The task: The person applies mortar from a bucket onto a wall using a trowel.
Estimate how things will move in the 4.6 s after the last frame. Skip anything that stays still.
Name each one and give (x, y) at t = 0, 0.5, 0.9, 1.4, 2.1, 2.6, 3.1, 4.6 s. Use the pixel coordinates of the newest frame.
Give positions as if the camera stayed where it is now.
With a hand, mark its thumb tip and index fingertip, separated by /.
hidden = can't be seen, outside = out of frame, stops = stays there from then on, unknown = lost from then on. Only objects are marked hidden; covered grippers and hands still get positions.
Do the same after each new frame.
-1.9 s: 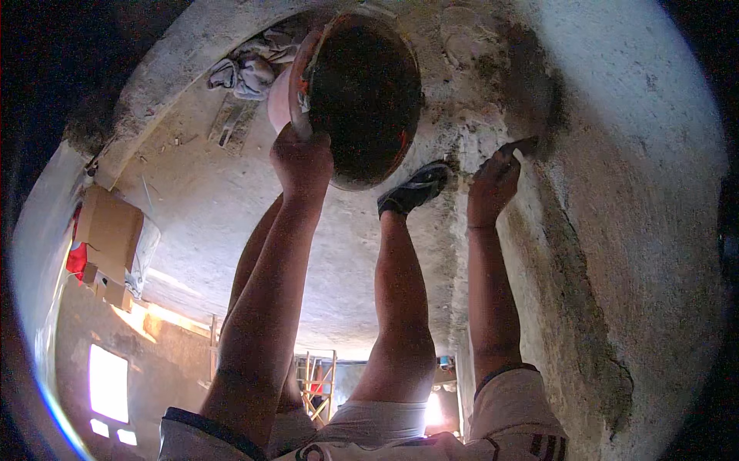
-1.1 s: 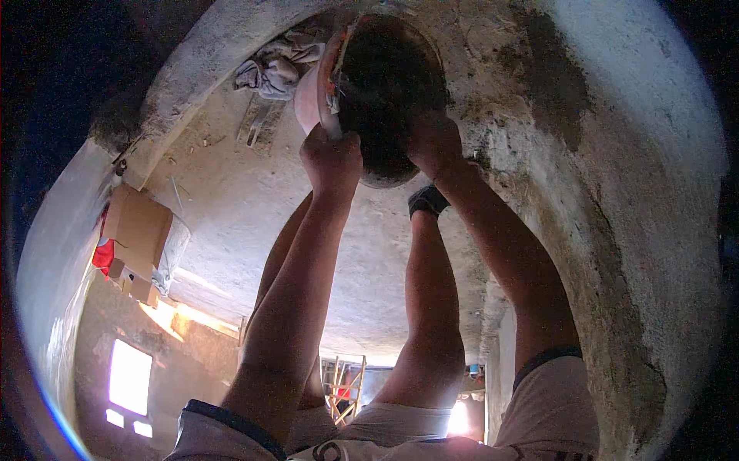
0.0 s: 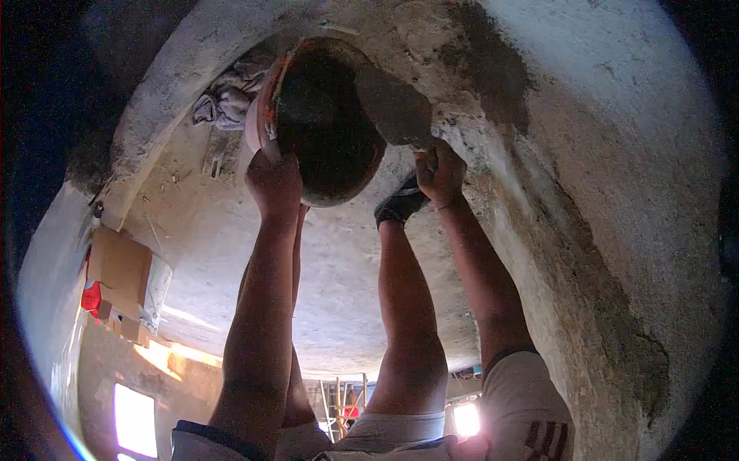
metal trowel: (400, 113) (475, 83) (496, 82) (474, 76) (487, 85) (510, 82) (489, 74) (465, 57)
left hand: (287, 156)/(285, 152) (288, 155)/(285, 151) (297, 149)/(290, 142) (293, 152)/(285, 148) (291, 152)/(287, 145) (293, 152)/(287, 149) (296, 150)/(289, 150) (297, 144)/(292, 143)
right hand: (420, 151)/(427, 138) (463, 119)/(463, 125) (480, 124)/(476, 139) (460, 111)/(459, 115) (473, 122)/(465, 130) (487, 122)/(477, 124) (460, 110)/(463, 115) (452, 92)/(458, 95)

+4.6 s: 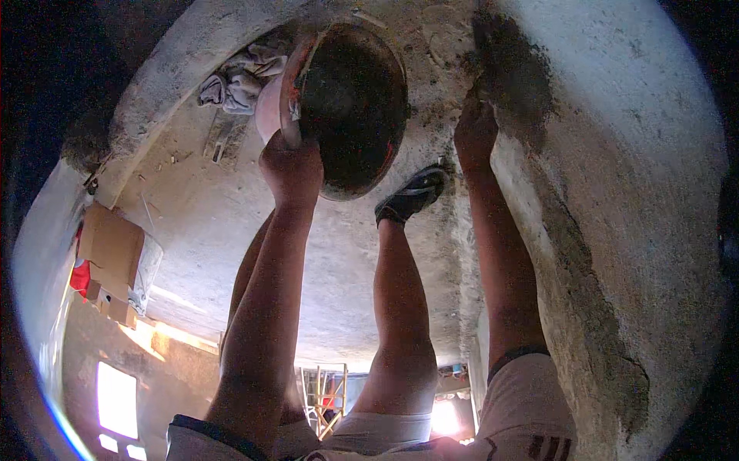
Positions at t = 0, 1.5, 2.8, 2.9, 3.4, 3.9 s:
metal trowel: (483, 67) (501, 45) (466, 110) (401, 110) (346, 104) (341, 99)
right hand: (466, 101)/(470, 103) (471, 88)/(486, 79) (475, 157)/(472, 155) (428, 155)/(432, 150) (369, 132)/(370, 118) (380, 131)/(382, 110)

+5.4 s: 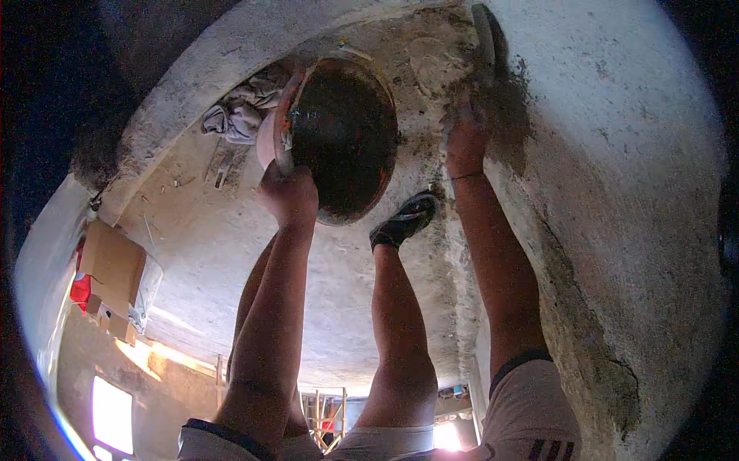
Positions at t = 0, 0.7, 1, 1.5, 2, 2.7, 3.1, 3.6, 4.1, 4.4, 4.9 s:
metal trowel: (482, 55) (483, 50) (478, 61) (476, 63) (482, 70) (468, 77) (474, 73) (477, 66) (477, 71) (476, 70) (475, 77)
right hand: (463, 116)/(465, 93) (437, 94)/(448, 89) (450, 102)/(458, 94) (447, 118)/(458, 103) (452, 119)/(460, 108) (454, 127)/(464, 113) (448, 120)/(463, 108) (445, 115)/(458, 99) (453, 117)/(456, 120) (456, 118)/(458, 113) (449, 115)/(458, 104)

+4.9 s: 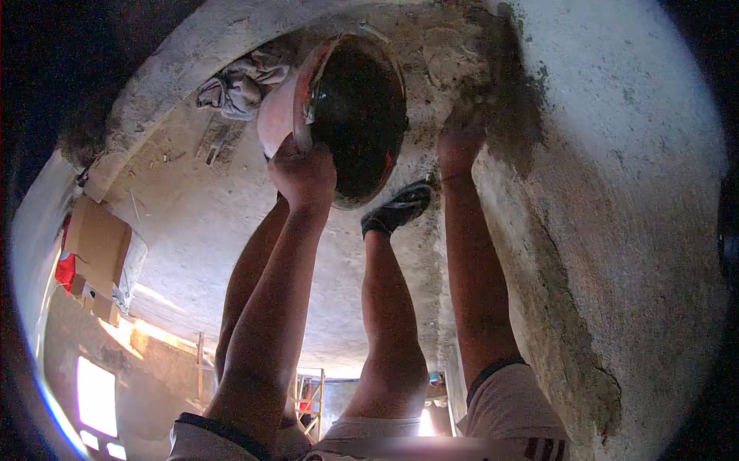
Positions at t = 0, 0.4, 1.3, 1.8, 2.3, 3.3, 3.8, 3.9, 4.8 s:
metal trowel: (487, 75) (484, 77) (487, 71) (488, 62) (468, 51) (480, 63) (493, 74) (499, 71) (515, 81)
left hand: (311, 140)/(305, 145) (308, 148)/(305, 143) (317, 140)/(307, 144) (314, 138)/(307, 142) (316, 136)/(311, 140) stops
right hand: (457, 109)/(467, 100) (442, 125)/(461, 108) (466, 113)/(466, 107) (453, 100)/(471, 93) (443, 87)/(455, 76) (458, 101)/(471, 91) (454, 115)/(479, 103) (461, 110)/(476, 99) (480, 119)/(474, 118)

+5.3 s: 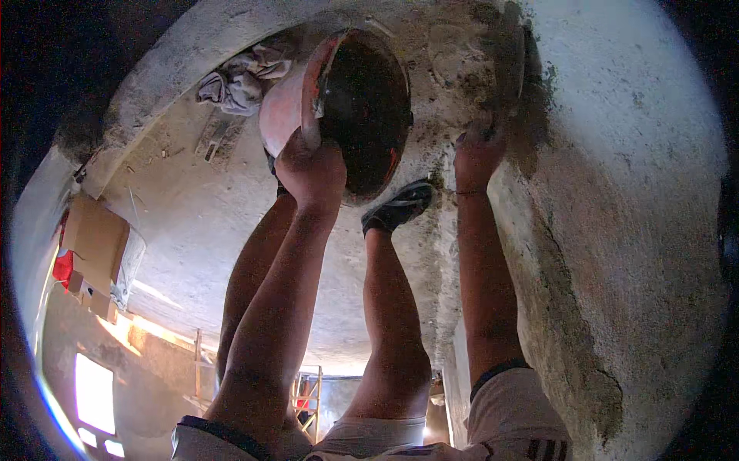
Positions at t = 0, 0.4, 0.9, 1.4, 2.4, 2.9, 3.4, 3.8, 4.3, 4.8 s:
pink plastic bucket: (339, 114) (341, 116) (313, 171) (347, 187) (327, 170) (338, 164) (361, 157) (345, 156) (354, 159) (330, 162)
metal trowel: (507, 76) (523, 76) (497, 76) (543, 80) (505, 55) (504, 54) (517, 41) (497, 44) (508, 44) (469, 49)
left hand: (323, 140)/(320, 137) (320, 136)/(312, 141) (278, 224)/(277, 222) (318, 220)/(318, 218) (306, 211)/(307, 210) (314, 207)/(315, 206) (335, 198)/(336, 197) (323, 201)/(324, 198) (332, 200)/(333, 198) (307, 201)/(306, 201)
right hand: (476, 112)/(484, 112) (484, 117)/(486, 113) (465, 123)/(480, 113) (493, 109)/(506, 103) (468, 94)/(472, 81) (461, 96)/(478, 89) (499, 88)/(484, 87) (478, 78)/(478, 78) (465, 83)/(483, 72) (449, 97)/(450, 86)

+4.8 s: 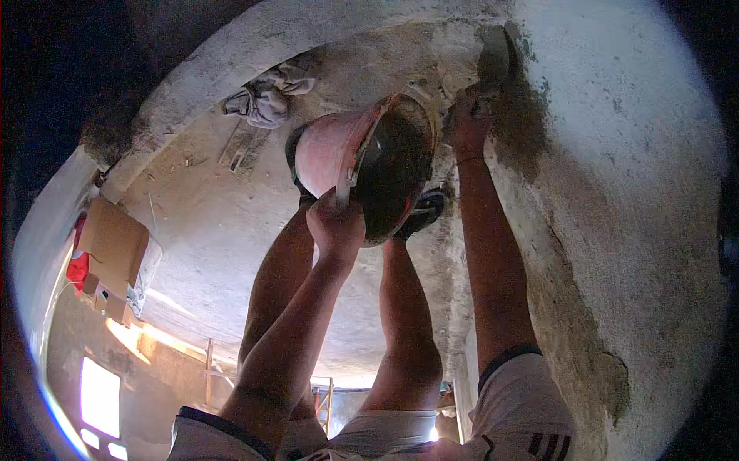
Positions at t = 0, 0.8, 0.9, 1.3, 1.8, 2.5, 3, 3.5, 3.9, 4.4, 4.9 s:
pink plastic bucket: (368, 166) (395, 159) (395, 161) (390, 161) (388, 163) (393, 161) (396, 162) (404, 165) (406, 159) (414, 159) (419, 172)
metal trowel: (492, 60) (499, 59) (495, 73) (497, 53) (493, 54) (482, 187) (417, 199) (414, 172) (410, 158) (427, 146) (438, 161)
left hand: (346, 202)/(346, 202) (370, 194)/(369, 195) (370, 195)/(369, 196) (366, 195)/(366, 193) (363, 194)/(361, 193) (368, 192)/(365, 186) (364, 192)/(360, 185) (375, 190)/(371, 187) (368, 192)/(363, 188) (373, 189)/(366, 186) (383, 196)/(379, 187)
right hand: (474, 106)/(475, 95) (473, 103)/(478, 93) (493, 106)/(479, 103) (485, 90)/(469, 91) (469, 89)/(466, 90) (456, 240)/(456, 235) (417, 242)/(427, 236) (423, 225)/(430, 212) (424, 201)/(427, 186) (437, 186)/(437, 172) (438, 208)/(452, 192)

